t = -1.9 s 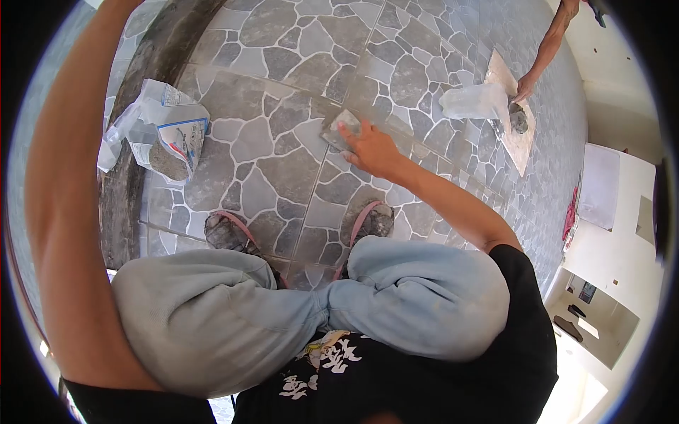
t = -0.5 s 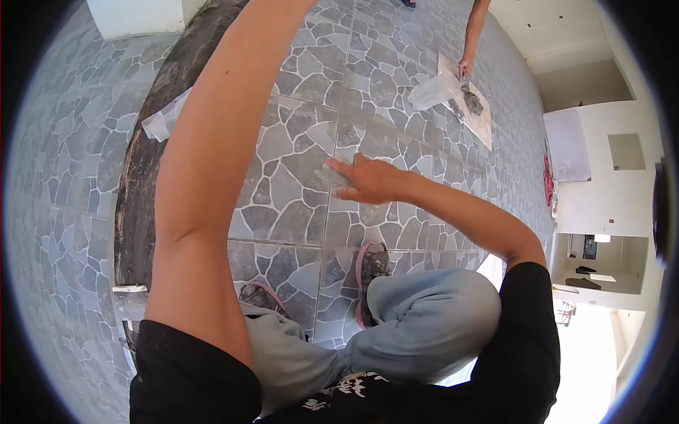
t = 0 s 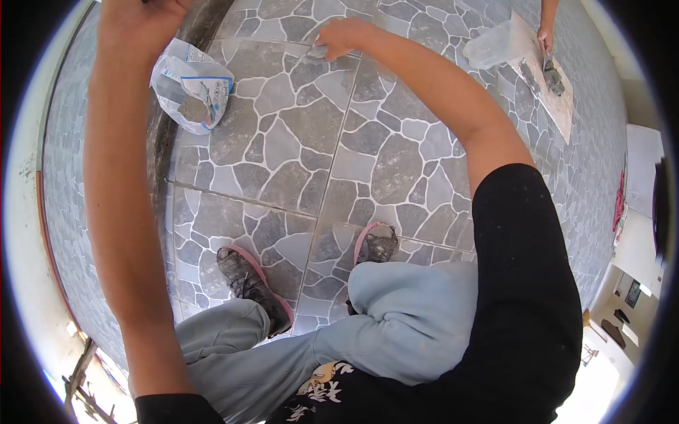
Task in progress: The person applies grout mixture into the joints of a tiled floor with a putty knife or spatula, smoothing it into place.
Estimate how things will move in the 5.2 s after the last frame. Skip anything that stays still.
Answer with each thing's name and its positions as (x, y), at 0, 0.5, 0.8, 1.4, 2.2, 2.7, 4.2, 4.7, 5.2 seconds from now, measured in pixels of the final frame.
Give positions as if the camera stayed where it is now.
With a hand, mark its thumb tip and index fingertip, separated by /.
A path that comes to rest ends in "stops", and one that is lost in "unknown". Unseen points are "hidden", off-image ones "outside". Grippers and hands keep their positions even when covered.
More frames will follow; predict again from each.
small gray rubber grout spreader: (317, 50) (413, 71) (438, 84) (512, 117) (490, 73) (494, 159) (565, 169) (541, 150) (468, 101)
wide grout-covered putty knife: hidden (291, 70) (311, 86) (289, 100) (314, 104) (353, 96) (377, 132) (383, 138) (363, 133)
left hand: outside (261, 69)/(277, 59) (286, 82)/(299, 76) (268, 98)/(279, 89) (294, 98)/(307, 91) (331, 88)/(342, 84) (361, 116)/(371, 114) (363, 122)/(373, 118) (338, 123)/(349, 121)
right hand: (333, 58)/(317, 43) (428, 84)/(410, 64) (452, 102)/(436, 83) (508, 124)/(516, 113) (492, 85)/(495, 79) (498, 168)/(496, 153) (563, 168)/(563, 178) (542, 139)/(543, 152) (472, 88)/(468, 98)

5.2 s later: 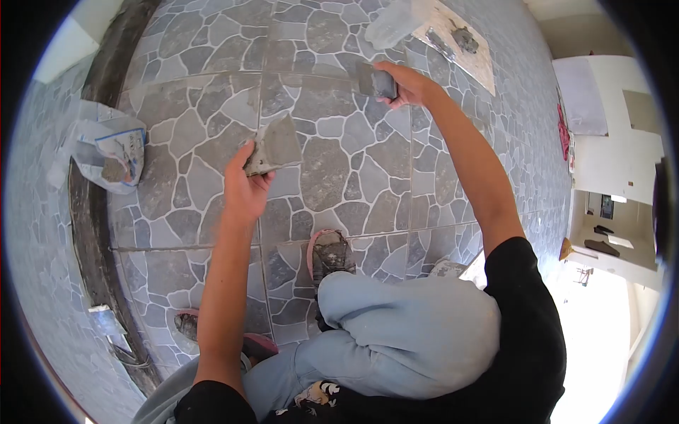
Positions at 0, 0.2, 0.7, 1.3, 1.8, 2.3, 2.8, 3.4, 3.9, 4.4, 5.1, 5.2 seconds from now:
small gray rubber grout spreader: (377, 82) (289, 99) (315, 138) (340, 105) (317, 133) (297, 155) (313, 128) (316, 133) (274, 113) (267, 140) (271, 147) (282, 153)
wide grout-covered putty knife: (275, 146) (247, 141) (223, 153) (277, 167) (264, 155) (235, 123) (260, 146) (159, 108) (98, 245) (101, 265) (120, 243) (115, 243)
left hand: (248, 143)/(258, 138) (223, 147)/(236, 142) (199, 155)/(212, 148) (257, 160)/(260, 146) (244, 143)/(256, 141) (210, 120)/(224, 120) (227, 143)/(243, 138) (129, 99)/(148, 96) (64, 232)/(87, 216) (71, 246)/(88, 236) (87, 218)/(109, 213) (81, 216)/(103, 210)
right hand: (378, 68)/(376, 79) (312, 96)/(291, 94) (324, 131)/(311, 131) (360, 92)/(334, 112) (324, 153)/(312, 122) (313, 161)/(300, 133) (327, 156)/(306, 122) (327, 123)/(305, 131) (292, 129)/(273, 110) (272, 148)/(268, 120) (286, 163)/(268, 141) (296, 168)/(276, 148)

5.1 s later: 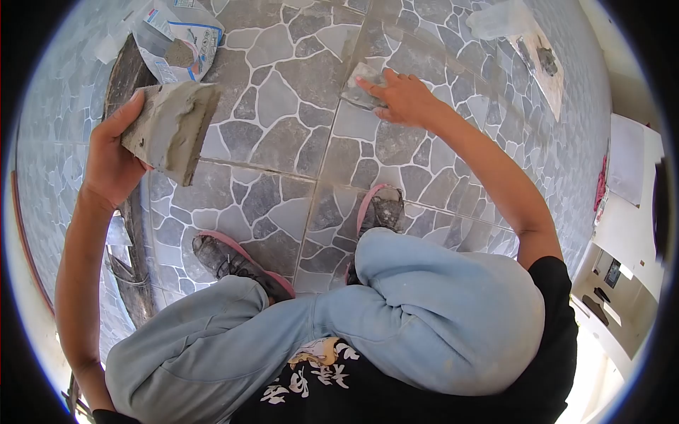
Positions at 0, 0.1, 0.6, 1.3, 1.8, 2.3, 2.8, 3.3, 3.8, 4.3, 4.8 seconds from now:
small gray rubber grout spreader: (364, 86) (373, 95) (358, 22) (342, 128) (335, 110) (356, 96) (333, 150) (331, 156) (351, 61) (325, 182) (336, 112)
wide grout-covered putty knife: (172, 129) (164, 128) (190, 109) (218, 124) (213, 99) (194, 105) (194, 107) (188, 119) (194, 121) (185, 119) (188, 127)
left hand: (138, 90)/(169, 92) (131, 86)/(162, 87) (152, 71)/(183, 76) (197, 103)/(210, 112) (197, 81)/(209, 91) (170, 92)/(185, 96) (173, 91)/(187, 99) (167, 103)/(180, 108) (171, 106)/(186, 112) (162, 104)/(178, 108) (164, 111)/(179, 114)
right hand: (375, 106)/(361, 79) (384, 114)/(368, 89) (351, 35)/(371, 34) (364, 156)/(340, 121) (348, 138)/(329, 104) (369, 125)/(356, 94) (334, 162)/(338, 129) (353, 189)/(330, 157) (344, 81)/(365, 56) (345, 210)/(325, 178) (345, 134)/(350, 100)

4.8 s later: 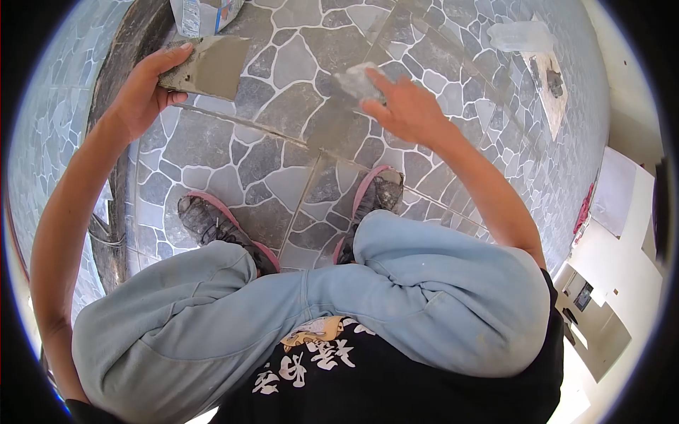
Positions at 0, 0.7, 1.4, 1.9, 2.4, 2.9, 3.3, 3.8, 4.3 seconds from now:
small gray rubber grout spreader: (361, 83) (347, 146) (321, 154) (304, 159) (298, 175) (247, 142) (293, 148) (210, 115) (278, 137)
wide grout-covered putty knife: (207, 67) hidden hidden (256, 49) (249, 50) (237, 48) (211, 41) (222, 39) (232, 43)
left hand: (187, 43)/(199, 52) outside unknown
right hand: (368, 105)/(375, 75) (354, 157)/(361, 135) unknown

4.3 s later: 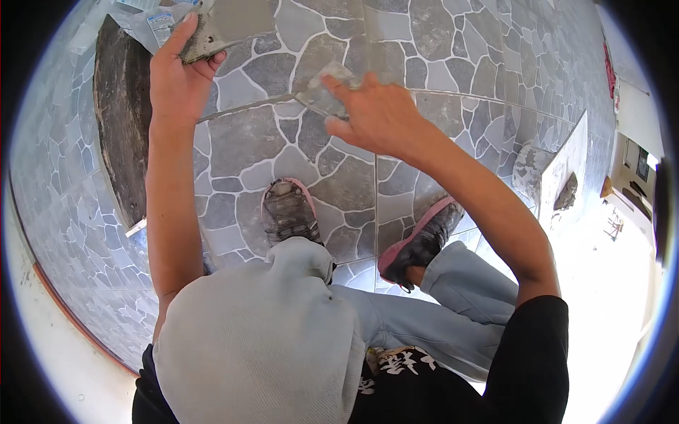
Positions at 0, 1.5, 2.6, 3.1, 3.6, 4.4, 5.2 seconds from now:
small gray rubber grout spreader: (327, 90) (388, 87) (355, 97) (279, 98) (254, 98) (401, 89) (327, 92)
wide grout-covered putty knife: (228, 23) (330, 81) (262, 40) (216, 29) (229, 20) (204, 31) (266, 71)
left hand: (183, 23)/(196, 15) (302, 67)/(319, 71) (231, 27)/(250, 26) (164, 30)/(187, 16) (172, 21)/(197, 6) (160, 36)/(178, 23) (247, 48)/(254, 47)
right hand: (340, 123)/(337, 80) (395, 117)/(397, 71) (363, 108)/(357, 86) (306, 126)/(285, 100) (278, 128)/(264, 95) (379, 100)/(409, 94) (353, 125)/(333, 71)

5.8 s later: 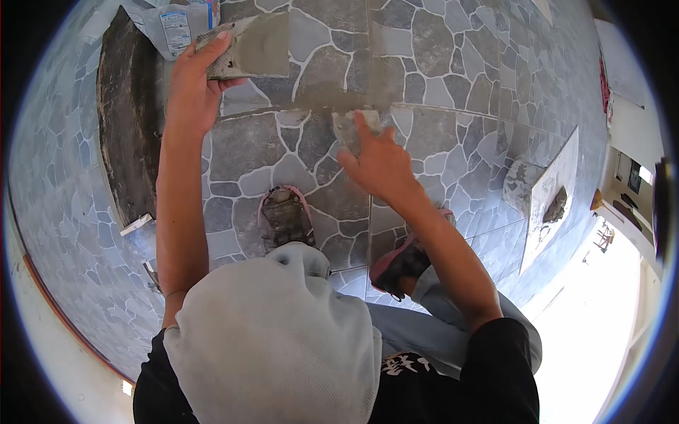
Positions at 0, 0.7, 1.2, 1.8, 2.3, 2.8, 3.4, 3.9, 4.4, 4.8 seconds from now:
small gray rubber grout spreader: (355, 129) (257, 133) (338, 153) (285, 106) (389, 101) (368, 107) (282, 127) (416, 112) (397, 137) (431, 133)
wide grout-covered putty knife: (247, 48) (232, 45) (221, 46) (226, 48) (245, 48) (259, 43) (237, 42) (220, 47) (253, 42) (258, 41)
left hand: (221, 32)/(234, 28) (197, 40)/(212, 34) (185, 45)/(202, 37) (187, 45)/(203, 35) (208, 41)/(225, 32) (222, 32)/(237, 25) (197, 38)/(215, 30) (180, 47)/(197, 36) (212, 34)/(230, 28) (228, 30)/(243, 23)
right hand: (342, 151)/(366, 109) (250, 141)/(289, 121) (342, 165)/(358, 130) (302, 129)/(291, 105) (381, 130)/(396, 97) (350, 122)/(386, 109) (285, 159)/(293, 118) (426, 139)/(412, 102) (388, 150)/(411, 123) (434, 142)/(443, 133)

